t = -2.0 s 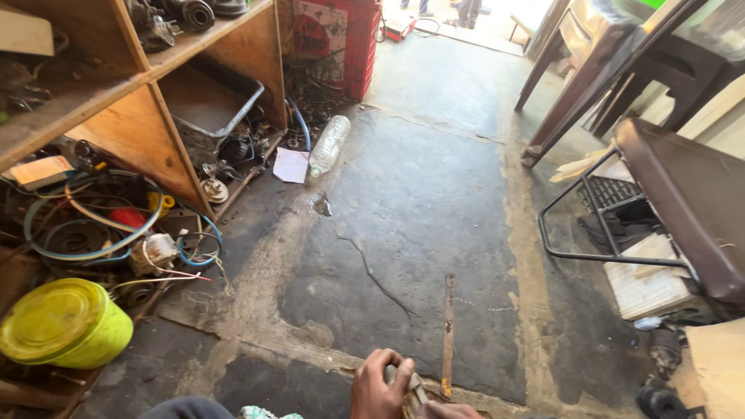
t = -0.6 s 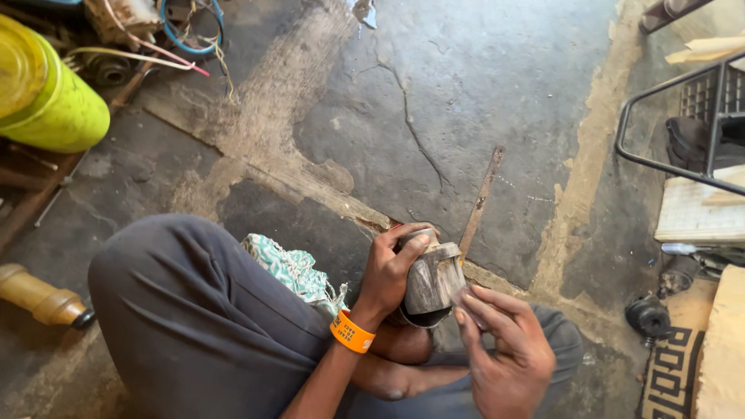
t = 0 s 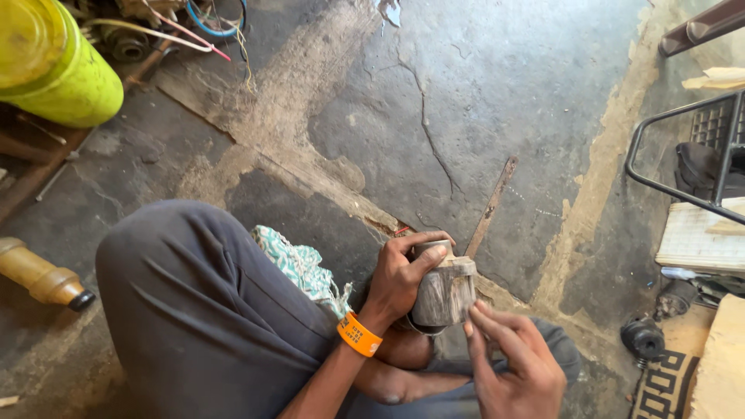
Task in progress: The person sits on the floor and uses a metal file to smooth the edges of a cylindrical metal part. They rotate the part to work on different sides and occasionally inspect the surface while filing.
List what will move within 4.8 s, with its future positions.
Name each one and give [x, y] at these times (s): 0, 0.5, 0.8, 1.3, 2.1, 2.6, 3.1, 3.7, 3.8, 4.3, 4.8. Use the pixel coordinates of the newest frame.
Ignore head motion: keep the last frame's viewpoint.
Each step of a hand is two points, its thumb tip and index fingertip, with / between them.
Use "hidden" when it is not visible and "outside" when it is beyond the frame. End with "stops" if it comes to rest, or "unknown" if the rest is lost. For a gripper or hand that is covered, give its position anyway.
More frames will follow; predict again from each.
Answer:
cylindrical metal housing: [442, 291] [434, 291] [437, 291] [437, 291] [442, 291] [435, 281] [427, 272] [425, 273] [427, 277] [426, 263] [421, 269]
small piece of sandpaper: [471, 312] [460, 289] [460, 289] [465, 295] hidden hidden hidden hidden hidden hidden hidden
left hand: [442, 250]/[449, 243] [430, 243]/[443, 243] [435, 246]/[445, 242] [436, 247]/[445, 241] [442, 246]/[448, 238] [434, 244]/[443, 240] [421, 234]/[435, 230] [422, 233]/[437, 234] [426, 236]/[438, 235] [421, 228]/[434, 230] [414, 230]/[433, 230]
right hand: [469, 320]/[472, 298] [459, 314]/[462, 293] [465, 314]/[466, 291] [468, 311]/[469, 289] [461, 313]/[460, 295] [450, 287]/[454, 279] [439, 289]/[441, 284] [435, 287]/[439, 282] [439, 288]/[441, 281] [428, 291]/[428, 281] [435, 282]/[435, 274]

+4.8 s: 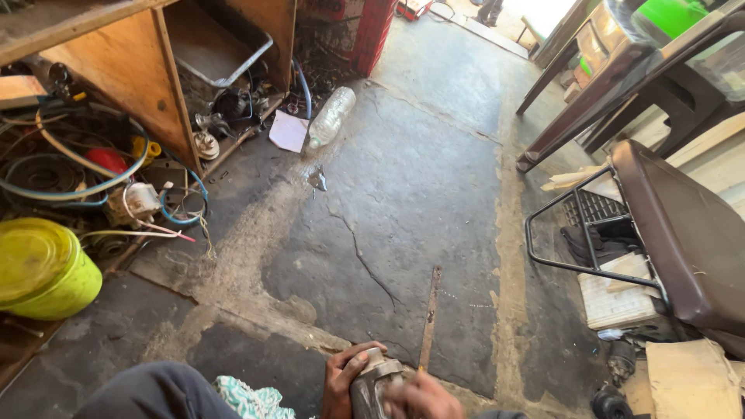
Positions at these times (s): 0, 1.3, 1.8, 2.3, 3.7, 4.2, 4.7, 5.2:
cylindrical metal housing: [377, 389] [378, 386] [378, 383] [379, 383] [382, 390] [388, 392] [392, 393] [400, 394]
small piece of sandpaper: hidden hidden hidden hidden [406, 400] [422, 400] [429, 403] [427, 381]
left hand: [363, 351]/[381, 348] [360, 343]/[381, 345] [367, 346]/[385, 347] [362, 343]/[383, 345] [367, 348]/[384, 348] [374, 346]/[391, 353] [380, 348]/[394, 352] [390, 350]/[398, 349]
right hand: [395, 400]/[393, 391] [390, 399]/[389, 390] [399, 398]/[395, 384] [390, 404]/[393, 395] [414, 414]/[410, 391] [431, 415]/[429, 392] [433, 409]/[434, 388] [430, 386]/[435, 373]

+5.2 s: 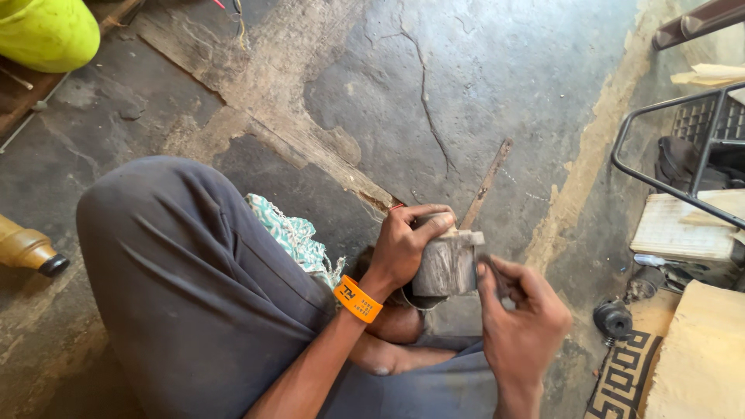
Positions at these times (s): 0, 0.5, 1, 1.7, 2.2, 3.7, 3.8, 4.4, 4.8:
small piece of sandpaper: [483, 262] [484, 261] [486, 288] [476, 292] [478, 283] [473, 283] [470, 261] [463, 268] [466, 341]
right hand: [485, 268]/[495, 257] [486, 270]/[497, 257] [493, 288]/[499, 276] [479, 304]/[482, 285] [474, 303]/[482, 280] [476, 291]/[473, 271] [473, 289]/[473, 272] [472, 300]/[471, 284] [476, 359]/[473, 337]

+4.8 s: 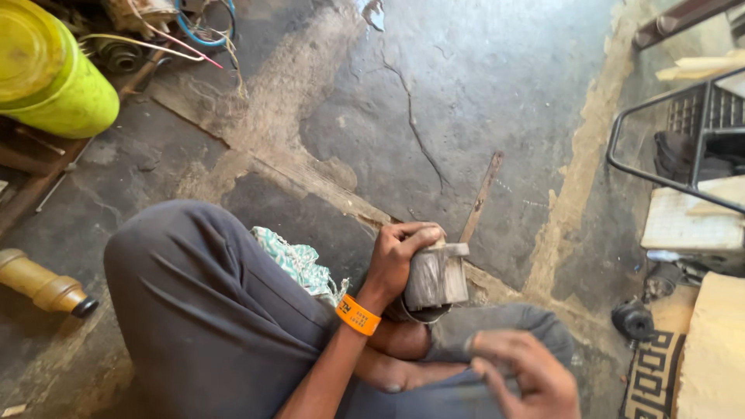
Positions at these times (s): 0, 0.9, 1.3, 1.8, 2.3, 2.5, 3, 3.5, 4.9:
small piece of sandpaper: [473, 349] [462, 291] [460, 267] [477, 270] [464, 269] [473, 267] [472, 266] [468, 278] [476, 266]
left hand: [431, 233]/[441, 235] [434, 233]/[443, 237] [437, 231]/[444, 235] [439, 227]/[446, 232] [445, 231]/[450, 234] stops
right hand: [484, 366]/[478, 344] [470, 299]/[467, 281] [462, 278]/[465, 262] [478, 278]/[483, 259] [471, 273]/[473, 261] [476, 273]/[482, 263] [475, 276]/[481, 267] [472, 288]/[479, 278] [476, 273]/[481, 267]

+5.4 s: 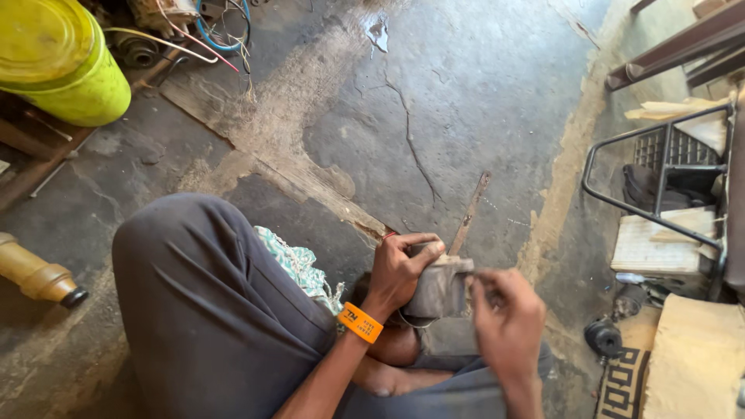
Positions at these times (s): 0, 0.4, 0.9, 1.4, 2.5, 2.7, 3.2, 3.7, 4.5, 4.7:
cylindrical metal housing: [436, 287] [437, 289] [433, 289] [432, 286] [439, 294] [436, 293] [454, 300] [445, 296] [418, 275] [417, 276]
small piece of sandpaper: [469, 277] [472, 276] [471, 329] [461, 275] [463, 297] [462, 291] [476, 365] [468, 363] [456, 357] [466, 346]
left hand: [440, 245]/[439, 242] [440, 247]/[438, 245] [437, 245]/[440, 245] [435, 242]/[439, 242] [447, 253]/[444, 247] [446, 255]/[442, 247] [481, 325]/[476, 286] [466, 307]/[458, 271] [408, 223]/[415, 248] [406, 225]/[416, 246]
right hand: [466, 283]/[473, 277] [469, 285]/[473, 279] [472, 333]/[472, 324] [462, 279]/[466, 273] [467, 303]/[467, 304] [464, 294]/[464, 296] [479, 368]/[475, 359] [470, 363]/[466, 354] [459, 355]/[454, 347] [468, 348]/[463, 341]

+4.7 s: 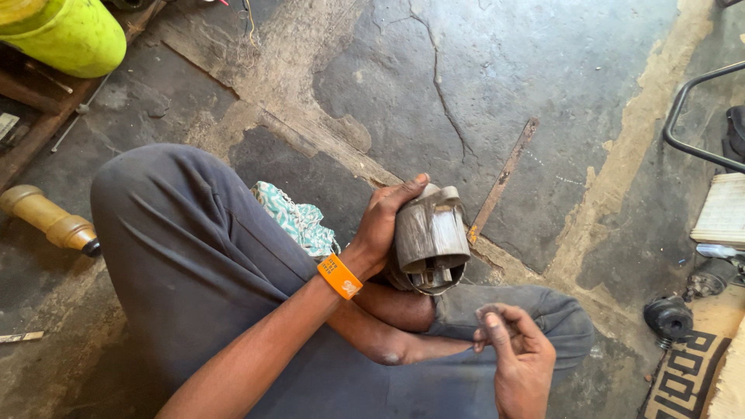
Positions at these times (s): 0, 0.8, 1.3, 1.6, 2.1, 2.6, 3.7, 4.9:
cylindrical metal housing: [431, 236] [434, 245] [443, 250] [453, 252] [456, 256] [462, 266] [450, 255] [454, 266]
small piece of sandpaper: [489, 315] [494, 246] [487, 234] [495, 241] [503, 242] [500, 279] [485, 253] [479, 272]
left hand: [419, 178]/[432, 203] [433, 194]/[448, 211] [452, 198]/[456, 210] [460, 204]/[452, 211] [463, 207]/[453, 211] [470, 221]/[460, 217] [456, 202]/[457, 214] [463, 218]/[458, 214]
right hand: [490, 318]/[485, 310] [485, 247]/[498, 226] [488, 241]/[493, 220] [496, 247]/[505, 233] [501, 240]/[511, 231] [502, 278]/[511, 272] [488, 271]/[495, 253] [484, 277]/[491, 264]

